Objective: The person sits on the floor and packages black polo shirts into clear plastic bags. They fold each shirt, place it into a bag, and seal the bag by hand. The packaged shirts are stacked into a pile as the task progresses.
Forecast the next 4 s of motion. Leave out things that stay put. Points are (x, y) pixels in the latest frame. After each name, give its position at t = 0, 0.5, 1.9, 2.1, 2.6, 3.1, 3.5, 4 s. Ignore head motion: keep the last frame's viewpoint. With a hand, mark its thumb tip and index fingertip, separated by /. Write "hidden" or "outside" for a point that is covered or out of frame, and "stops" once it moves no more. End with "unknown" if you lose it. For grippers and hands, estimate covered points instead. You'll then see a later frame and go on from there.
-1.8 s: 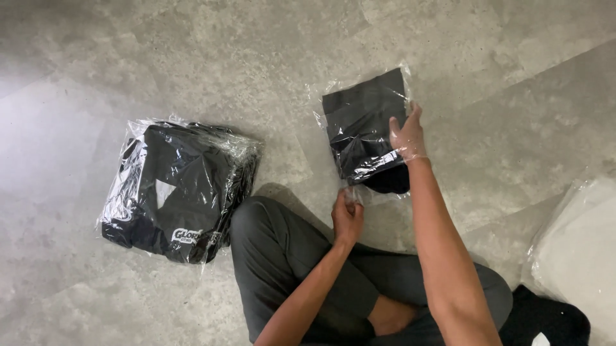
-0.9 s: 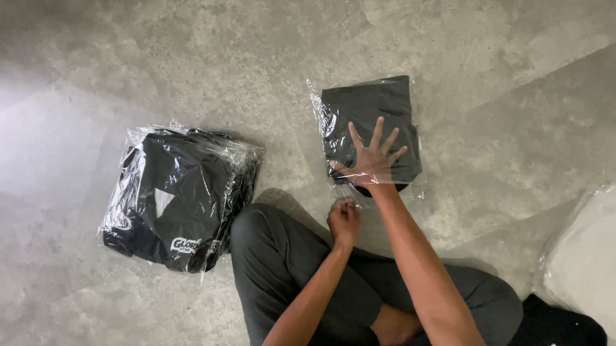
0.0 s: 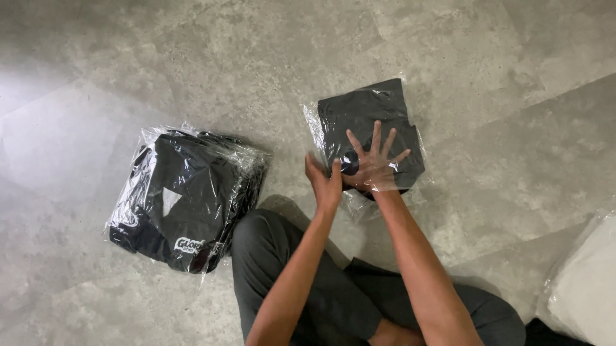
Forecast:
black polo shirt in clear plastic bag: (369, 139) (365, 139) (367, 142) (372, 146) (387, 167) (384, 177) (389, 168) (387, 174)
left hand: (340, 162)/(307, 153) (402, 134)/(412, 110) (341, 185)/(327, 172) (337, 188)/(328, 169) (331, 187)/(327, 182) (320, 208)/(313, 208) (315, 205)/(314, 209) (317, 214)/(311, 210)
right hand: (336, 176)/(348, 128) (346, 162)/(354, 125) (434, 157)/(439, 159) (435, 184)/(436, 186) (420, 231)/(423, 230) (424, 244)/(427, 241) (419, 245)/(424, 241) (428, 248)/(432, 241)

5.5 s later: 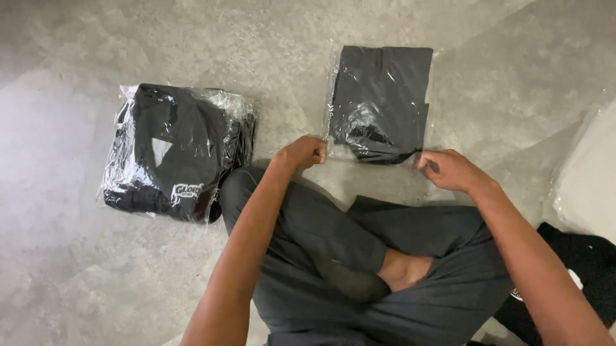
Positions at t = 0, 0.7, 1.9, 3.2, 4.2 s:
black polo shirt in clear plastic bag: (380, 104) (380, 98) (385, 91) stops
left hand: (324, 162)/(323, 160) (324, 140)/(324, 138) (380, 141)/(384, 99) (376, 134)/(381, 92) (379, 92)/(380, 60)
right hand: (424, 169)/(423, 169) (423, 150)/(424, 148) (380, 135)/(384, 94) (380, 131)/(380, 89) (381, 96)/(388, 62)

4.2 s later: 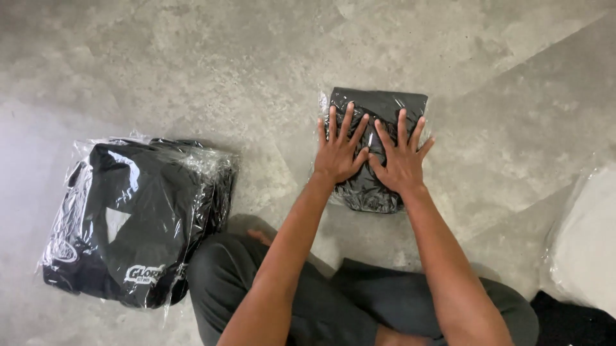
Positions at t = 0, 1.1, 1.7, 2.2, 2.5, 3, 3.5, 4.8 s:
black polo shirt in clear plastic bag: (374, 149) (370, 151) (386, 171) (362, 194) (337, 202) (124, 299) (138, 341) (170, 257)
left hand: (367, 149)/(368, 117) (371, 191)/(391, 201) (345, 143)/(351, 147) (340, 172)/(321, 151) (305, 172)/(294, 146) (51, 302)/(16, 269) (99, 338)/(81, 321) (140, 231)/(127, 216)
right hand: (370, 153)/(377, 120) (407, 120)/(419, 121) (426, 221)/(424, 212) (398, 194)/(400, 204) (369, 193)/(370, 193) (198, 288)/(201, 271) (167, 338)/(193, 323) (212, 239)/(230, 231)

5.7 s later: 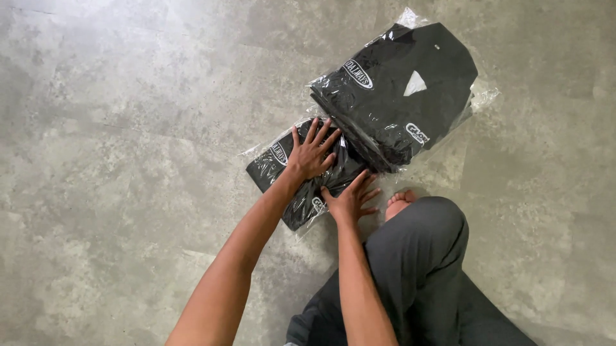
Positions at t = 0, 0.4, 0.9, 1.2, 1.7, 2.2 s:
black polo shirt in clear plastic bag: (304, 173) (308, 167) (311, 165) (312, 165) (338, 166) (338, 166)
left hand: (334, 156)/(341, 131) (340, 148)/(346, 126) (325, 152)/(332, 130) (325, 153)/(332, 132) (441, 208)/(430, 172) outside
right hand: (322, 190)/(367, 173) (327, 181)/(371, 164) (307, 195)/(336, 174) (316, 199)/(339, 175) (476, 284)/(489, 262) outside

